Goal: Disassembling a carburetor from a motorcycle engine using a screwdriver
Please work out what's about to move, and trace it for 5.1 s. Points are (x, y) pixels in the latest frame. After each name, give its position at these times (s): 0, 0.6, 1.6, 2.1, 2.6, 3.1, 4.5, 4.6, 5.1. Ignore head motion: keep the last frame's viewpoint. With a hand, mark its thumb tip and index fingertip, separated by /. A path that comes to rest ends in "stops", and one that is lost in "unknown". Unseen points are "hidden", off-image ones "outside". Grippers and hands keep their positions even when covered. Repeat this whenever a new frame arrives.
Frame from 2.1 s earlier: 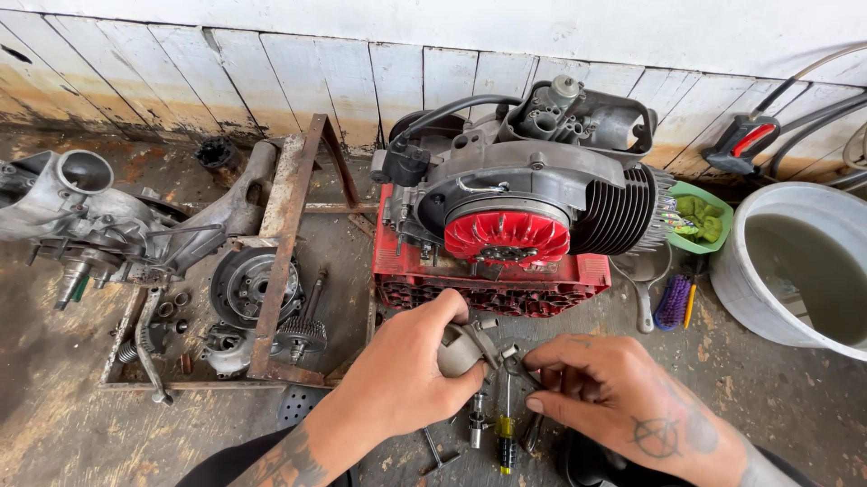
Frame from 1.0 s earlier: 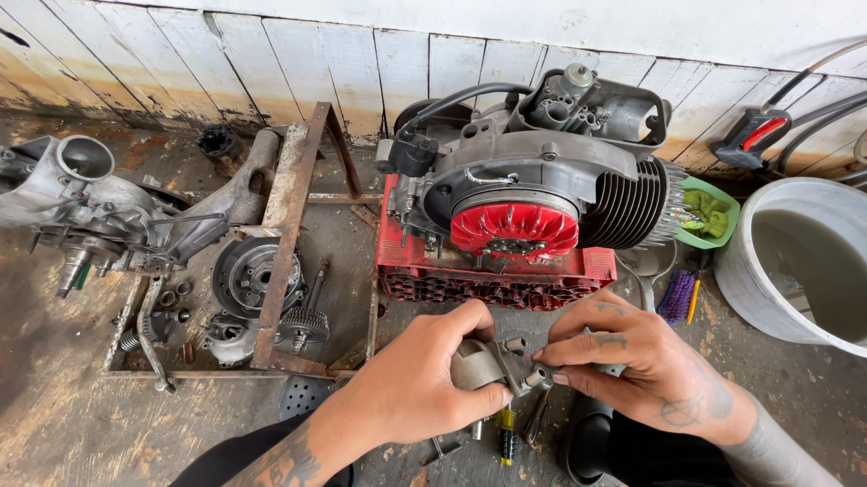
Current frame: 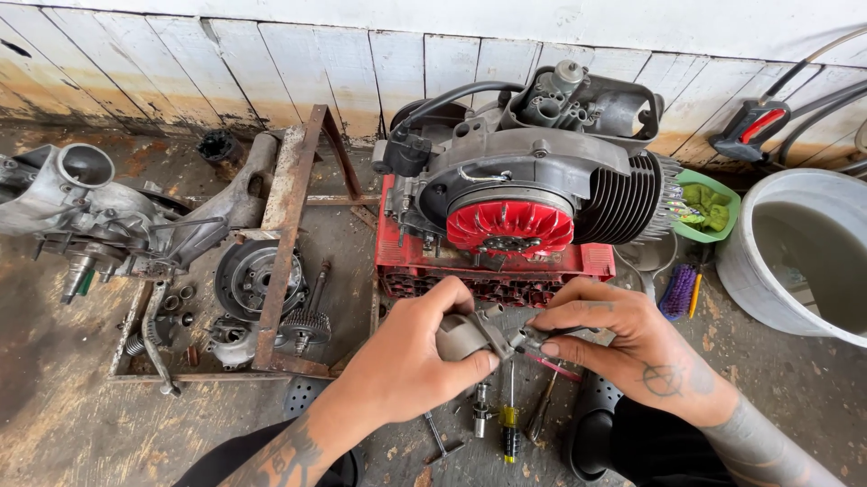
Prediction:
grey metal gear selector housing: (467, 338) (473, 347) (468, 371) (476, 379) (472, 347) (470, 344) (478, 359) (481, 367) (473, 354)
small open-end wrench: (562, 333) (563, 350) (576, 339) (567, 348) (557, 357) (576, 329) (573, 347) (572, 354) (554, 367)
left hand: (484, 364)/(469, 327) (485, 370)/(469, 329) (492, 370)/(487, 342) (499, 387)/(496, 357) (489, 369)/(470, 330) (487, 370)/(471, 332) (495, 388)/(482, 348) (499, 395)/(486, 353) (494, 379)/(472, 342)
right hand: (553, 354)/(533, 332) (548, 373)/(538, 346) (559, 362)/(540, 340) (556, 371)/(540, 352) (551, 374)/(540, 352) (564, 355)/(549, 331) (565, 364)/(545, 349) (561, 371)/(539, 356) (553, 386)/(543, 360)

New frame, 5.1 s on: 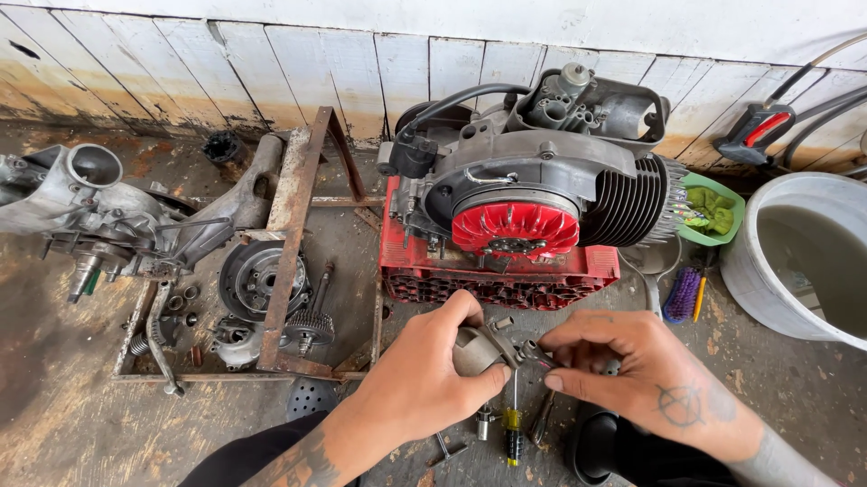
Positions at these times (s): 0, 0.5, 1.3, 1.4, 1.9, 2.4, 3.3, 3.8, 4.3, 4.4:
grey metal gear selector housing: (477, 352) (478, 353) (478, 354) (477, 350) (482, 370) (479, 353) (480, 371) (474, 349) (483, 377) (482, 378)
small open-end wrench: (558, 365) (573, 340) (576, 414) (559, 370) (563, 356) (580, 421) (576, 359) (580, 349) (574, 358) (572, 359)
left hand: (498, 376)/(477, 340) (494, 379)/(480, 343) (490, 376)/(471, 342) (490, 375)/(473, 342) (499, 393)/(489, 355) (492, 373)/(474, 340) (501, 390)/(491, 355) (491, 377)/(476, 339) (503, 400)/(491, 359) (502, 398)/(491, 360)
right hand: (557, 383)/(547, 358) (575, 363)/(545, 338) (553, 407)/(539, 383) (568, 392)/(550, 362) (561, 373)/(542, 355) (545, 401)/(543, 378) (553, 384)/(548, 363) (561, 375)/(555, 346) (561, 378)/(542, 362) (560, 382)/(543, 365)

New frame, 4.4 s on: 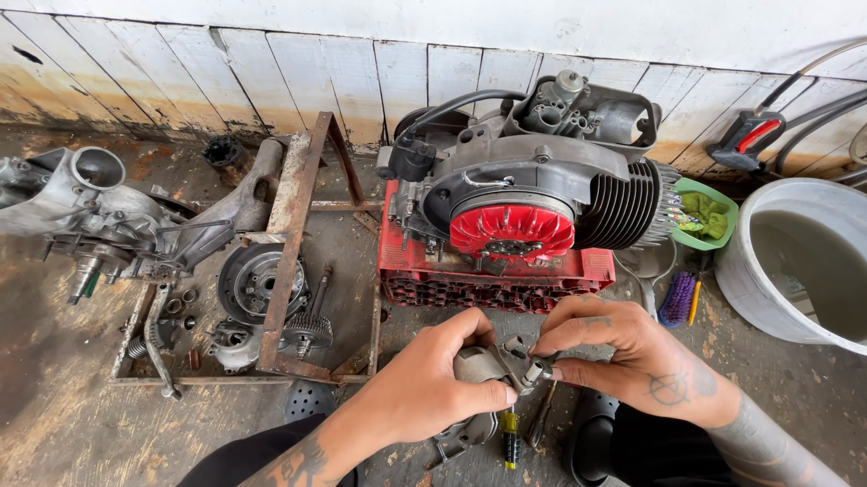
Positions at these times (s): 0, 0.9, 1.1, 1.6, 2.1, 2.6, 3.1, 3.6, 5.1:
grey metal gear selector housing: (481, 375) (473, 359) (474, 361) (471, 353) (471, 369) (474, 352) (475, 354) (478, 361) (468, 334)
small open-end wrench: (569, 356) (548, 348) (550, 352) (579, 415) (565, 346) (554, 370) (568, 340) (568, 342) (568, 362)
left hand: (500, 394)/(489, 358) (486, 386)/(476, 349) (488, 388)/(477, 354) (482, 374)/(465, 337) (491, 385)/(485, 352) (493, 383)/(474, 341) (499, 381)/(483, 345) (502, 386)/(490, 351) (494, 363)/(476, 324)
right hand: (557, 378)/(540, 362) (546, 366)/(531, 351) (538, 375)/(531, 358) (538, 401)/(537, 380) (554, 368)/(538, 357) (549, 394)/(540, 361) (561, 362)/(548, 347) (556, 365)/(545, 353) (565, 380)/(558, 357)

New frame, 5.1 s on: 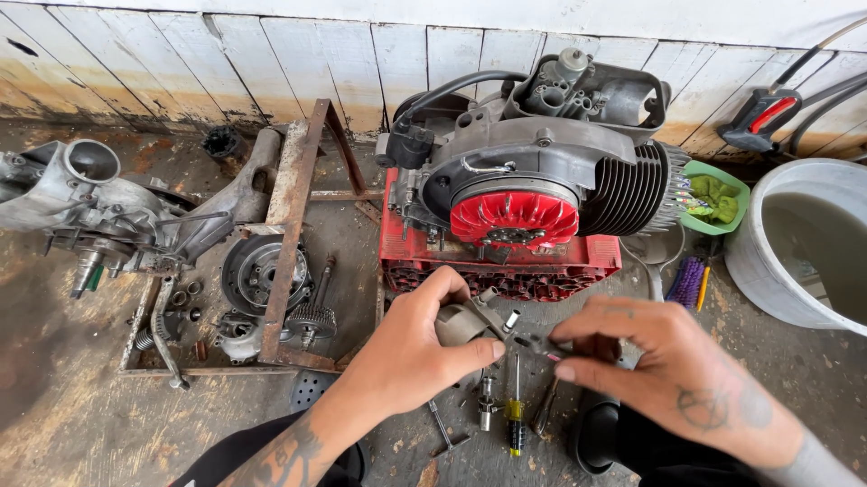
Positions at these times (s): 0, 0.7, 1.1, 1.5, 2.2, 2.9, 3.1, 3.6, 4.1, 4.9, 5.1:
grey metal gear selector housing: (465, 325) (474, 343) (470, 331) (477, 355) (466, 325) (475, 337) (479, 339) (476, 331) (475, 316) (456, 299) (457, 305)
small open-end wrench: (566, 352) (557, 350) (578, 331) (569, 331) (559, 341) (558, 332) (562, 328) (559, 326) (549, 334) (579, 338) (566, 292)
left hand: (491, 354)/(473, 314) (498, 373)/(481, 335) (490, 360)/(473, 322) (501, 381)/(489, 341) (488, 352)/(468, 313) (498, 365)/(479, 328) (500, 370)/(481, 328) (504, 359)/(472, 318) (493, 336)/(465, 295) (480, 320)/(451, 282) (484, 335)/(457, 296)
right hand: (564, 370)/(556, 347) (551, 367)/(542, 349) (564, 354)/(552, 334) (559, 357)/(544, 344) (550, 360)/(541, 336) (549, 354)/(541, 342) (554, 352)/(543, 341) (540, 343)/(533, 334) (543, 340)/(528, 324) (569, 325)/(548, 311) (574, 309)/(550, 295)

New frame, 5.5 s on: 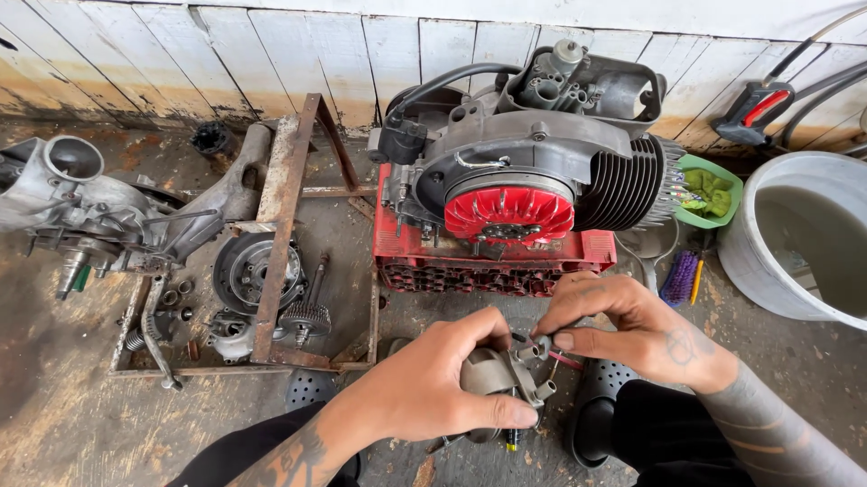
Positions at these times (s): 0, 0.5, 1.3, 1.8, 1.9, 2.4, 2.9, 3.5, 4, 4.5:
grey metal gear selector housing: (496, 380) (493, 409) (482, 422) (484, 412) (484, 409) (485, 410) (459, 334) (366, 391) (359, 387) (367, 356)
small open-end wrench: (553, 337) (561, 362) (543, 386) (541, 371) (541, 370) (554, 350) (563, 321) (639, 443) (580, 398) (540, 387)
left hand: (519, 420)/(502, 368) (512, 457)/(501, 399) (501, 463)/(495, 411) (503, 453)/(494, 410) (505, 452)/(492, 405) (518, 407)/(510, 398) (459, 292)/(449, 299) (353, 388)/(360, 361) (343, 378)/(351, 366) (349, 332)/(355, 330)
right hand: (563, 347)/(544, 345) (565, 374)/(549, 378) (547, 397)/(532, 394) (547, 389)/(549, 383) (548, 383)/(548, 378) (561, 356)/(553, 352) (563, 315)/(562, 310) (638, 431)/(634, 421) (583, 401)/(581, 395) (553, 396)/(545, 391)

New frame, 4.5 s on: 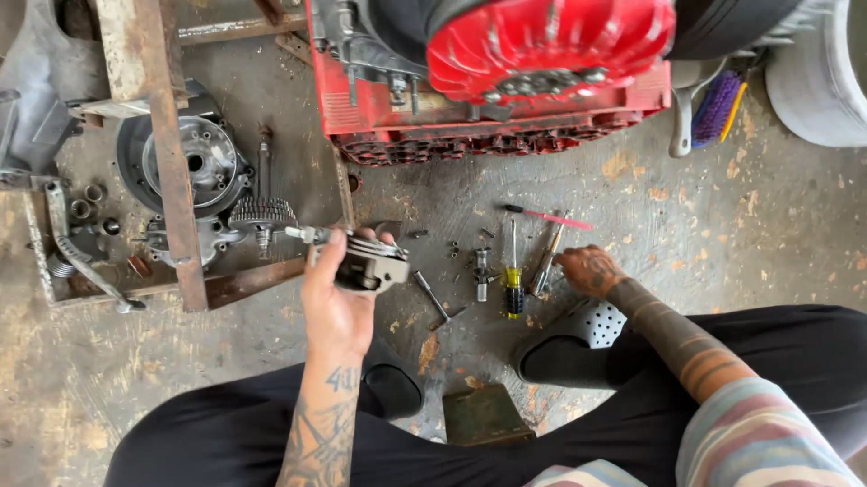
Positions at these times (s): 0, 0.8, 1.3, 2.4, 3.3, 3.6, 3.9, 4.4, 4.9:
grey metal gear selector housing: (363, 262) (391, 261) (507, 373) (542, 222) (535, 234) (537, 235) (553, 249) (551, 257) (557, 265)
small open-end wrench: (557, 265) (583, 270) (583, 270) hidden hidden hidden hidden hidden hidden
small dark metal cable clamp: hidden (480, 232) (681, 232) (576, 182) (588, 226) (588, 224) (587, 224) (596, 238) (610, 254)
left hand: (335, 235)/(342, 227) (349, 238)/(380, 217) (470, 346)/(511, 286) (532, 171)/(551, 141) (534, 192)/(547, 150) (533, 189)/(553, 145) (549, 201)/(581, 151) (553, 216)/(589, 165) (553, 229)/(587, 164)
right hand: (565, 269)/(557, 262) (484, 238)/(487, 232) (681, 251)/(694, 235) (578, 199)/(577, 165) (601, 238)/(595, 210) (602, 236)/(592, 206) (603, 234)/(591, 205) (601, 259)/(601, 226) (618, 263)/(619, 241)

